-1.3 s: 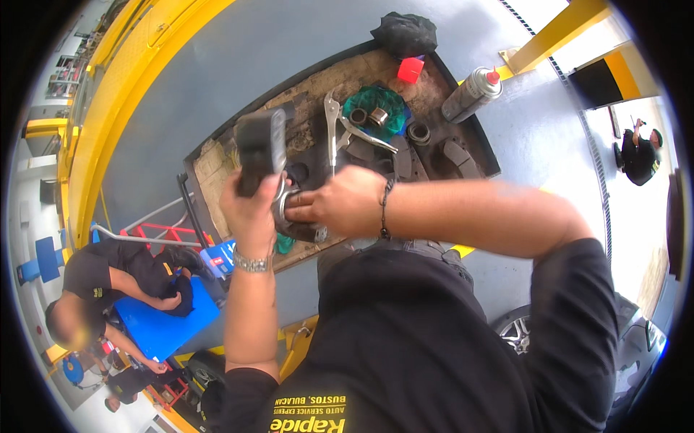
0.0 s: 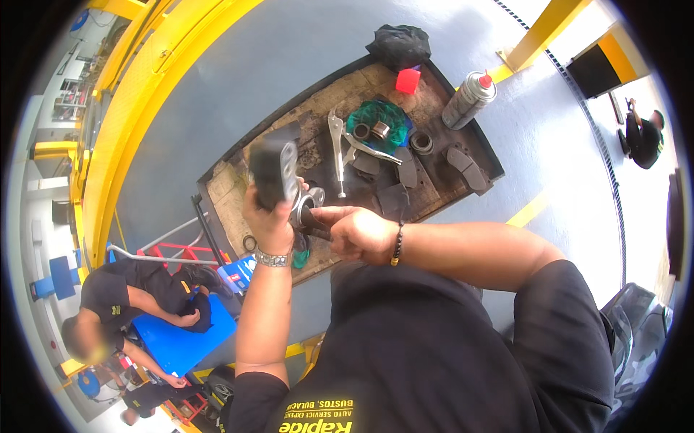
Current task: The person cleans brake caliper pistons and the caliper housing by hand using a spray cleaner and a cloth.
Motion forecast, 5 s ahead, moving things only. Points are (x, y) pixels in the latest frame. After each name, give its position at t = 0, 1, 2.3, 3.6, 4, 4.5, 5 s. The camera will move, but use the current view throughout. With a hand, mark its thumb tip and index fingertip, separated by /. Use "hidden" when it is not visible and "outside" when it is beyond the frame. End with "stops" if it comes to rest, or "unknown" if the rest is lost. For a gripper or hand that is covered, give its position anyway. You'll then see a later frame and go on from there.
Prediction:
twin-bore metal brake caliper housing: (288, 189) (295, 200) (312, 210) (300, 217) (316, 207) stops
aerosol spray can with red nozzle: (467, 102) (467, 102) (467, 102) (476, 95) (386, 245) (381, 251) (382, 251)
small dark piece of sandpaper: (314, 224) (314, 227) (317, 228) (357, 218) stops
left hand: (295, 192)/(281, 170) (297, 199)/(285, 173) (299, 165)/(314, 176) (267, 205)/(292, 197) (296, 184)/(308, 187) (310, 181)/(314, 189) (307, 180)/(312, 187)
right hand: (332, 239)/(297, 219) (338, 251)/(300, 224) (353, 233)/(328, 227) (471, 95)/(509, 53) (385, 267)/(360, 241) (373, 268)/(351, 252) (376, 273)/(356, 253)

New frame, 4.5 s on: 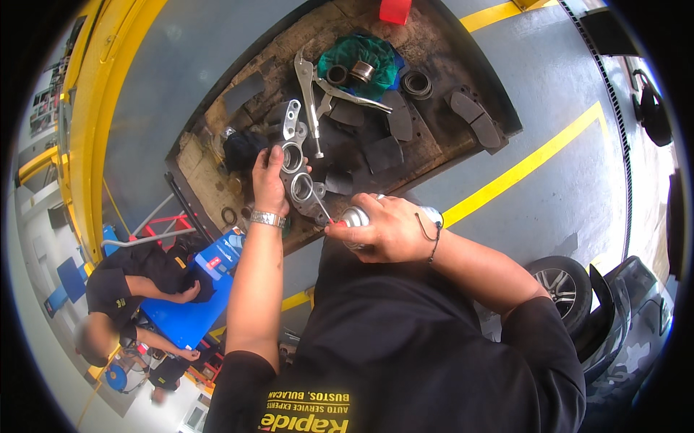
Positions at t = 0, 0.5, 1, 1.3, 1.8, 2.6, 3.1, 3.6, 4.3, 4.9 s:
twin-bore metal brake caliper housing: (297, 173) (295, 171) (294, 172) (289, 171) (290, 173) (289, 180) (288, 184) (290, 182) (288, 183) (273, 181)
aerosol spray can with red nozzle: (369, 225) (369, 227) (368, 230) (370, 228) (369, 213) (374, 214) (371, 215) (357, 212) (353, 214) (347, 237)
left hand: (277, 145)/(286, 149) (274, 144)/(283, 148) (272, 149)/(283, 144) (266, 140)/(279, 144) (265, 133)/(292, 151) (265, 140)/(291, 154) (259, 143)/(295, 158) (259, 141)/(296, 155) (255, 143)/(293, 153) (232, 149)/(275, 155)
right hand: (360, 246)/(330, 233) (363, 253)/(336, 237) (371, 258)/(338, 233) (377, 256)/(341, 236) (373, 245)/(335, 224) (381, 243)/(343, 213) (378, 247)/(340, 215) (361, 242)/(327, 211) (359, 243)/(326, 208) (357, 264)/(316, 242)

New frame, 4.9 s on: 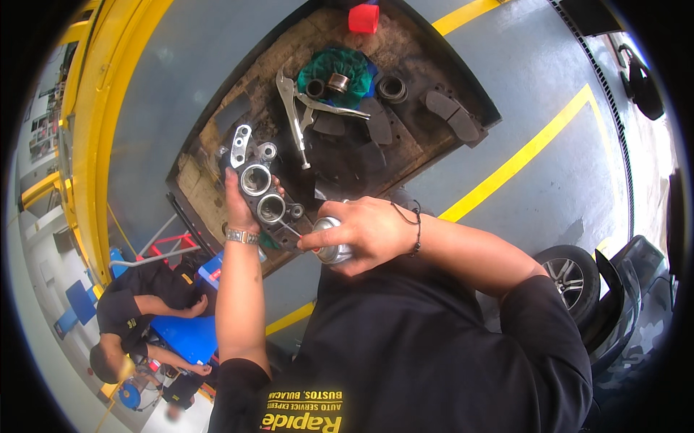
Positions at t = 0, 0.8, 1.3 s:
aerosol spray can with red nozzle: (333, 240) (339, 232) (466, 74)
left hand: (225, 167)/(266, 169) (238, 158)/(269, 162) (271, 175)/(255, 168)
right hand: (345, 265)/(302, 246) (347, 258)/(307, 234) (475, 74)/(532, 25)

